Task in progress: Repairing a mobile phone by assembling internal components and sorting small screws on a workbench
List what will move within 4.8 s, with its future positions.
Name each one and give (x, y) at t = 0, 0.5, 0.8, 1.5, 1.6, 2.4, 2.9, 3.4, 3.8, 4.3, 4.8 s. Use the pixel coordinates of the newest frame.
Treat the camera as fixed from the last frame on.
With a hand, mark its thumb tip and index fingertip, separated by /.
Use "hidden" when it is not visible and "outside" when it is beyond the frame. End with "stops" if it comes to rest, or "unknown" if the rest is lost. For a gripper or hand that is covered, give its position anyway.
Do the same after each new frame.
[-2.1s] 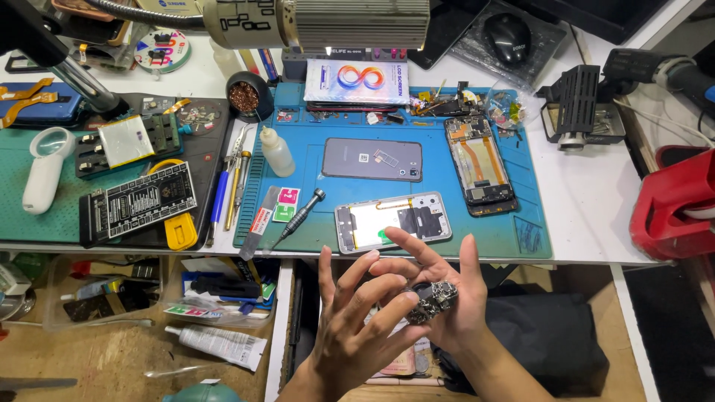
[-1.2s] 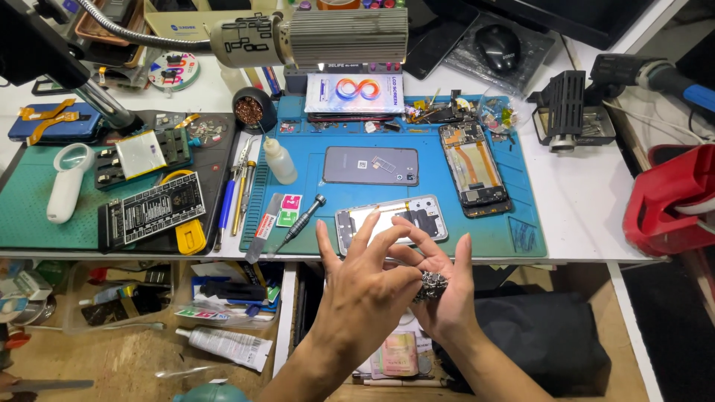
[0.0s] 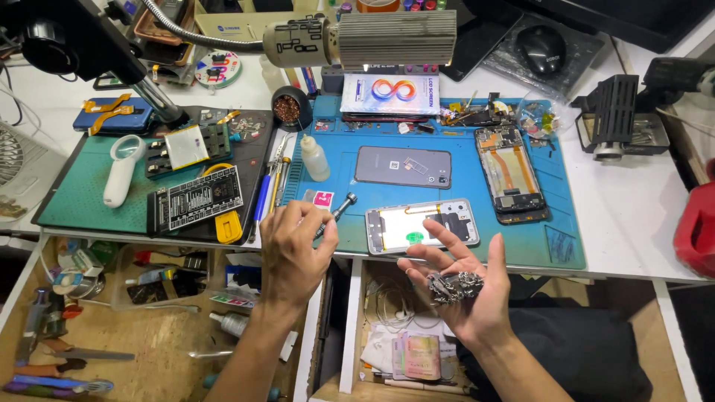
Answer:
magnet covered in small screws: (455, 287) (452, 286) (454, 288) (444, 302) (444, 304) (452, 316) (459, 318) (464, 313) (464, 310) (455, 306) (455, 305)
left hand: (333, 226)/(329, 224) (340, 241)/(338, 236) (331, 242)/(332, 226) (416, 303)/(419, 305) (417, 304)/(422, 308) (427, 328)/(434, 334) (434, 326)/(434, 331) (448, 306)/(449, 313) (444, 297)/(446, 307) (442, 286)/(440, 297) (449, 288)/(444, 296)
right hand: (501, 233)/(426, 225) (497, 232)/(424, 226) (498, 233)/(425, 226) (493, 243)/(408, 237) (494, 244)/(408, 237) (524, 267)/(412, 242) (530, 266)/(417, 241) (533, 267)/(420, 242) (520, 254)/(413, 233) (497, 242)/(405, 232) (499, 243)/(412, 233)

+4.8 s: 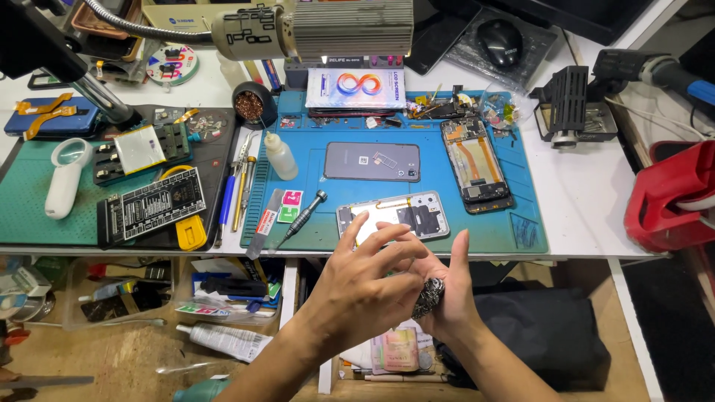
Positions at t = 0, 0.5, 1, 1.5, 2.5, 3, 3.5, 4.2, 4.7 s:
black and silver precision screwdriver: (302, 219) (302, 219) (302, 219) (302, 219) (284, 201) stops
left hand: (421, 280)/(417, 289) (416, 276)/(418, 271) (292, 236)/(286, 233) (284, 237)/(282, 236) (288, 244)/(291, 229) (304, 242)/(303, 236) (302, 236)/(295, 237) (419, 283)/(425, 296) (413, 283)/(424, 280)

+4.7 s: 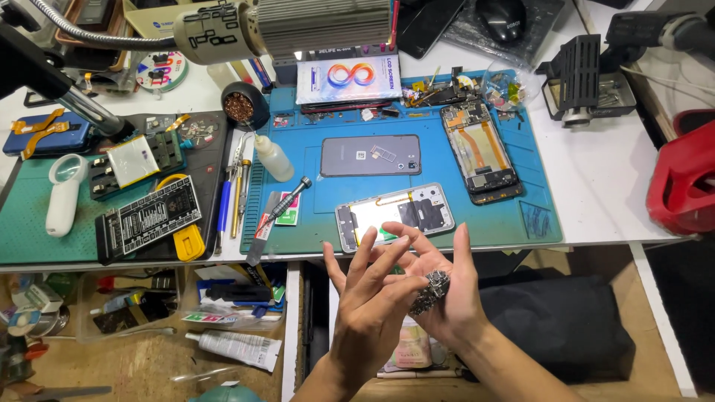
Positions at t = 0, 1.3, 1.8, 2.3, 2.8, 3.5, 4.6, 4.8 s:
magnet covered in small screws: (431, 290) (420, 285) (418, 275) (418, 273) (425, 272) (418, 271) (414, 277) (423, 277)
left hand: (412, 287)/(424, 283) (410, 287)/(400, 280) (402, 284)/(401, 294) (413, 284)/(416, 296) (421, 290)/(421, 295) (404, 276)/(406, 286) (333, 291)/(345, 301) (294, 243)/(295, 255)
right hand: (465, 223)/(385, 228) (434, 239)/(367, 243) (441, 231)/(380, 247) (459, 238)/(406, 262) (467, 255)/(420, 259) (443, 236)/(399, 256) (428, 230)/(398, 264) (434, 230)/(404, 263)

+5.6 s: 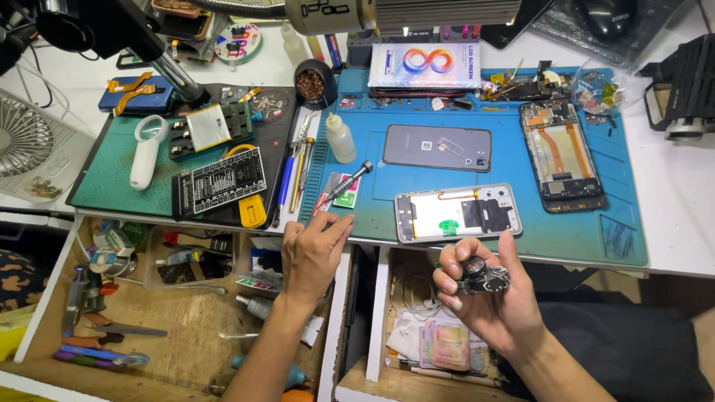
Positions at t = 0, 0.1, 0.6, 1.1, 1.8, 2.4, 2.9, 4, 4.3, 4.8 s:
black and silver precision screwdriver: (342, 188) (342, 188) (342, 188) (342, 188) (342, 188) (342, 188) (353, 193) (364, 195) stops
left hand: (351, 230)/(352, 218) (348, 232)/(348, 216) (466, 281)/(464, 278) (492, 280)/(491, 286) (487, 285)/(486, 290) (357, 226)/(356, 222) (339, 222)/(345, 211) (477, 263)/(479, 262) (476, 262)/(476, 268) (459, 261)/(461, 266)
right hand: (506, 231)/(464, 261) (508, 229)/(464, 259) (528, 233)/(478, 255) (544, 243)/(488, 255) (532, 239)/(482, 256) (525, 234)/(476, 254) (526, 232)/(477, 254) (517, 250)/(483, 252) (511, 252)/(475, 254) (515, 253)/(478, 258)

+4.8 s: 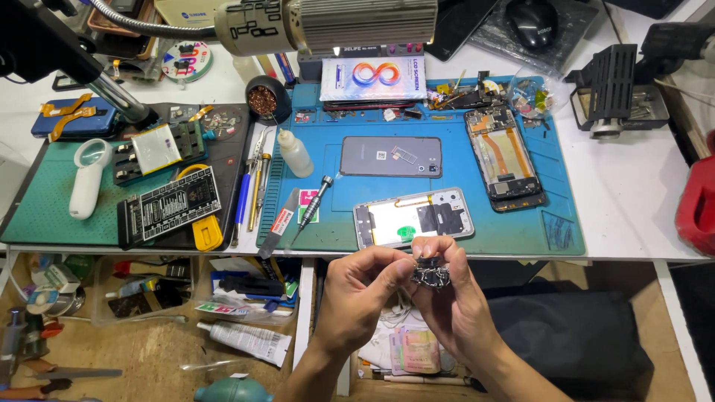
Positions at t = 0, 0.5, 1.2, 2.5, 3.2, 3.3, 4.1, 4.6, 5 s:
magnet covered in small screws: (431, 272) (437, 280) (441, 282) (425, 260) (415, 252) (416, 252) (412, 272) (422, 255) (420, 255)
left hand: (409, 265)/(413, 270) (413, 280)/(410, 285) (438, 291)/(431, 288) (417, 271)/(415, 254) (411, 275)/(407, 243) (407, 275)/(407, 245) (387, 263)/(385, 247) (419, 262)/(417, 263) (419, 259)/(422, 266)
right hand: (460, 253)/(429, 261) (452, 255)/(429, 263) (463, 251)/(427, 267) (441, 249)/(400, 236) (454, 240)/(404, 223) (457, 239)/(402, 225) (435, 255)/(388, 236) (438, 245)/(399, 230) (440, 247)/(401, 231)

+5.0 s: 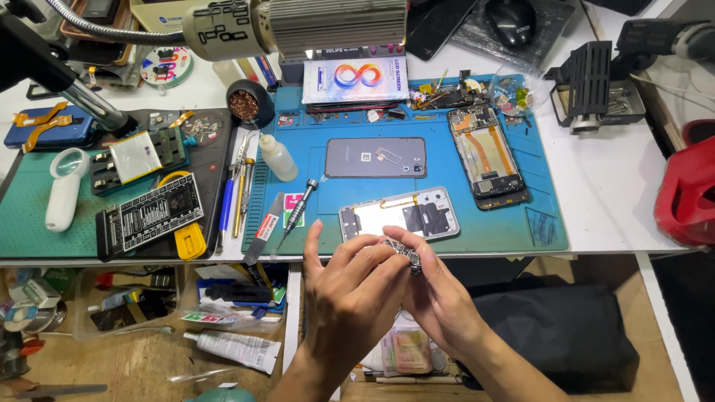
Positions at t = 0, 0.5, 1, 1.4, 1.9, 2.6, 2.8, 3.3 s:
magnet covered in small screws: (406, 256) (410, 265) (401, 278) (384, 292) (366, 309) (399, 258) (404, 255) (566, 193)
left hand: (403, 261)/(406, 267) (393, 256)/(397, 270) (391, 269)/(389, 268) (362, 302)/(358, 308) (343, 306)/(355, 310) (308, 230)/(307, 228) (265, 225)/(270, 209) (414, 348)/(406, 362)
right hand: (426, 247)/(387, 232) (421, 250)/(383, 236) (405, 258)/(358, 255) (371, 292)/(346, 297) (370, 289)/(339, 296) (420, 238)/(382, 239) (427, 232)/(388, 233) (588, 195)/(573, 180)

